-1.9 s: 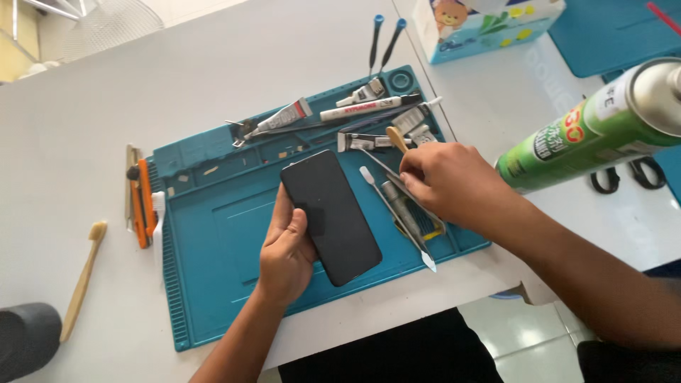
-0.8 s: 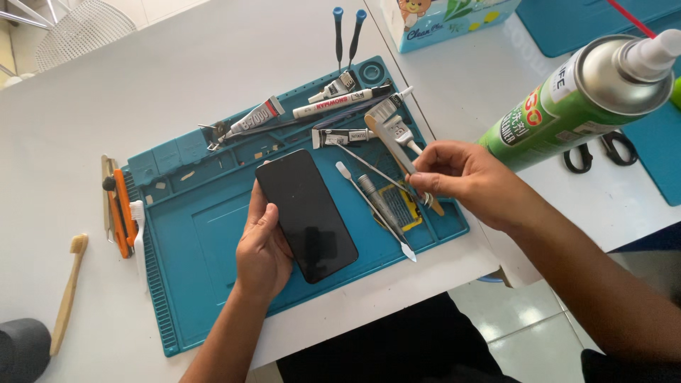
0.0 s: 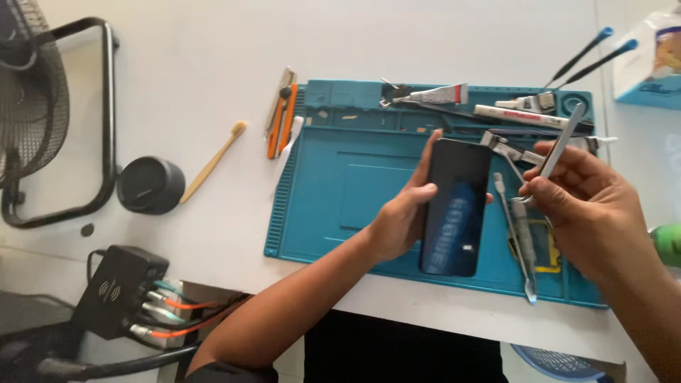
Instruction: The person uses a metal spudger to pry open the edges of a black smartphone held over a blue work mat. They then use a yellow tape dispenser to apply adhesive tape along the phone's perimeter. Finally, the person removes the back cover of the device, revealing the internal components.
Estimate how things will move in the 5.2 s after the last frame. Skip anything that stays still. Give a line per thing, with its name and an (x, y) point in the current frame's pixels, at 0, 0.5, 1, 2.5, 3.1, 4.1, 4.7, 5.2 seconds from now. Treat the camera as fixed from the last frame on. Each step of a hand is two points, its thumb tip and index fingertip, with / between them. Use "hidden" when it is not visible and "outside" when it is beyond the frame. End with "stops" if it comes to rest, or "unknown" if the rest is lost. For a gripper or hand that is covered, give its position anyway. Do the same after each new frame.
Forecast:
black smartphone: (455, 207) (458, 209) (462, 205) (442, 190) (441, 190) (450, 208) stops
curved metal tweezers: (554, 154) (539, 151) (544, 192) (505, 209) (508, 200) (512, 182) (506, 188) (501, 200)
left hand: (436, 183)/(438, 131) (455, 207)/(429, 125) (469, 207)/(430, 161) (462, 198)/(418, 164) (462, 196)/(419, 162) (459, 195)/(425, 159) stops
right hand: (531, 185)/(536, 150) (496, 164)/(506, 147) (488, 193)/(515, 176) (461, 202)/(484, 195) (462, 198)/(484, 188) (470, 178)/(466, 168) (465, 178)/(461, 170) (466, 182)/(451, 178)

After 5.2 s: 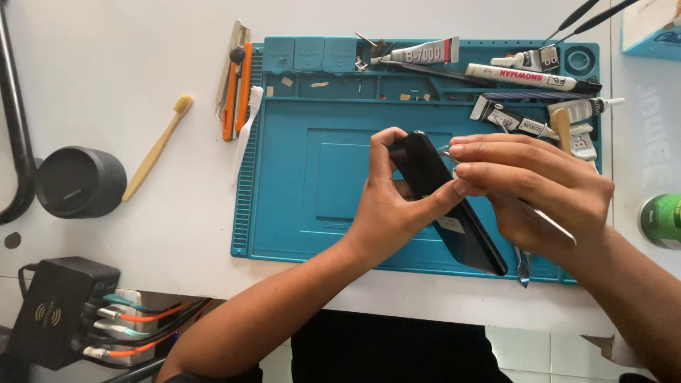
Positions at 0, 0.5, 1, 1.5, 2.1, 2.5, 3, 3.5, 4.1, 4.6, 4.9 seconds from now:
black smartphone: (448, 203) (449, 217) (447, 221) (443, 219) (444, 195) (438, 192) (441, 194) (442, 197) (443, 199) (441, 196) (445, 200)
curved metal tweezers: (517, 202) (545, 154) (546, 126) (576, 143) (532, 201) (525, 217) (525, 218) (532, 218) (535, 212) (528, 209) (535, 198)
left hand: (461, 188)/(416, 142) (469, 199)/(430, 150) (470, 202)/(436, 150) (457, 199)/(433, 145) (462, 193)/(413, 151) (456, 194)/(412, 147) (462, 200)/(413, 151) stops
right hand: (473, 178)/(456, 174) (493, 165)/(478, 151) (495, 154)/(480, 136) (505, 158)/(506, 144) (468, 192)/(486, 185) (462, 197)/(483, 197) (470, 195)/(485, 193) (474, 195)/(487, 190) (472, 193)/(484, 186) (473, 187)/(481, 186) (475, 181)/(487, 172)

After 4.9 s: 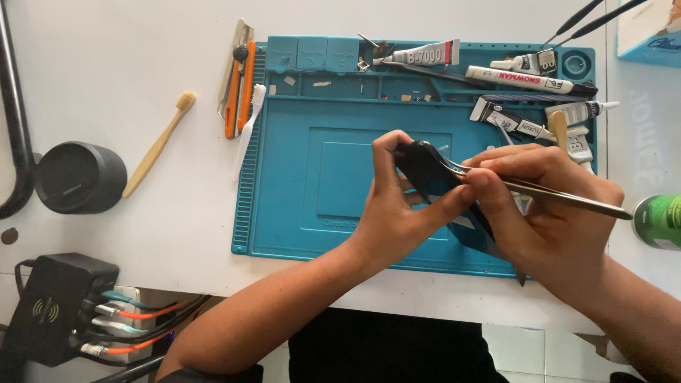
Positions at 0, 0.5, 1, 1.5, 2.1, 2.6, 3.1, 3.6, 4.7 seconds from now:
black smartphone: (446, 197) (411, 188) (395, 176) (407, 185) (422, 191) (431, 203) (435, 212) stops
curved metal tweezers: (536, 190) (505, 162) (490, 138) (490, 138) (490, 138) (490, 138) (490, 138) (490, 138) hidden
small flat metal pin tool: (456, 173) (456, 173) (459, 178) (456, 184) hidden hidden (453, 158) (447, 146) hidden
left hand: (467, 199)/(419, 150) (397, 154)/(393, 98) (385, 134)/(385, 88) (411, 144)/(407, 92) (430, 155)/(415, 97) (446, 169)/(430, 106) (450, 178)/(442, 127) (453, 179)/(443, 127) (455, 184)/(443, 133)
right hand: (476, 178)/(488, 170) (487, 172)/(502, 143) (450, 190)/(455, 163) (454, 188)/(455, 185) (456, 189)/(464, 187) (459, 183)/(467, 185) (458, 159)/(458, 113) (448, 158)/(454, 147) (451, 163)/(463, 166)

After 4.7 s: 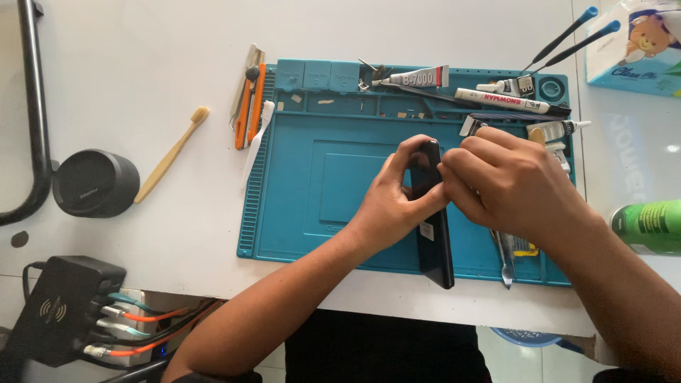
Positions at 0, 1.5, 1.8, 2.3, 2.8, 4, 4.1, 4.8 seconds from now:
black smartphone: (432, 213) (433, 213) (432, 213) (433, 212) (434, 213) (424, 212) (417, 208) (410, 192)
small flat metal pin tool: hidden hidden hidden (444, 162) (446, 164) (461, 200) (457, 208) hidden
left hand: (448, 188)/(437, 144) (448, 188)/(433, 139) (449, 186)/(434, 143) (452, 188)/(436, 141) (452, 190)/(435, 142) (430, 175)/(425, 139) (418, 171)/(418, 137) (395, 162)/(385, 118)
right hand: (444, 169)/(455, 172) (439, 165)/(462, 183) (440, 175)/(457, 178) (453, 166)/(463, 171) (457, 165)/(469, 177) (465, 200)/(476, 214) (464, 208)/(475, 219) (426, 225)/(440, 169)

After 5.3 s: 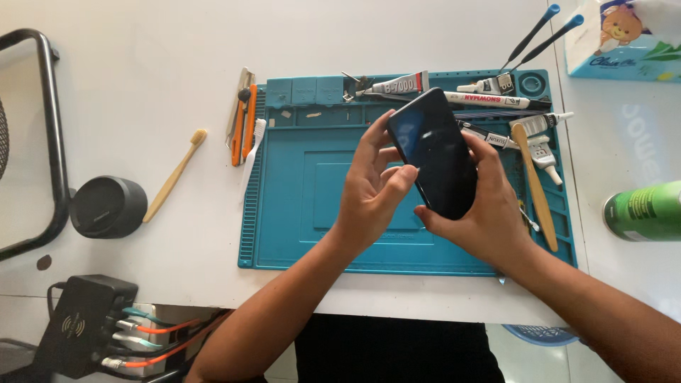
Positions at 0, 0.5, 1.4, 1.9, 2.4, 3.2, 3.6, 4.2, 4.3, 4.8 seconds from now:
black smartphone: (434, 153) (437, 150) (430, 152) (422, 157) (420, 159) (419, 160) (417, 161) (428, 156) stops
left hand: (411, 172)/(390, 114) (395, 157)/(396, 149) (387, 152)/(390, 154) (385, 154)/(390, 155) (385, 157)/(389, 159) (382, 159)/(390, 161) (380, 161)/(389, 161) (384, 154)/(392, 155) stops
right hand: (415, 213)/(462, 128) (422, 207)/(470, 134) (423, 207)/(468, 134) (420, 211)/(466, 140) (418, 211)/(463, 145) (413, 213)/(461, 148) (413, 213)/(459, 150) (416, 211)/(467, 144) stops

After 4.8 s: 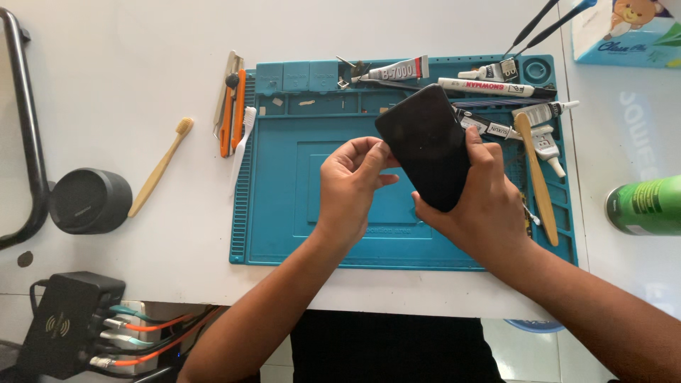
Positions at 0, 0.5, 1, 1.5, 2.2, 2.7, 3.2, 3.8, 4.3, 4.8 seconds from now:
black smartphone: (425, 146) (422, 149) (417, 153) (415, 156) (415, 156) (416, 157) (421, 154) stops
left hand: (384, 145)/(388, 144) (383, 146)/(386, 147) (379, 148)/(391, 147) (377, 152)/(394, 152) (374, 156)/(396, 153) (374, 158)/(397, 158) (368, 151)/(383, 151) (392, 156)/(391, 149) (391, 156)/(388, 150) (391, 154)/(386, 151)
right hand: (418, 202)/(470, 134) (419, 202)/(467, 136) (415, 204)/(460, 139) (416, 205)/(459, 141) (416, 204)/(460, 142) (417, 205)/(460, 144) (418, 207)/(461, 150) (418, 207)/(464, 142) stops

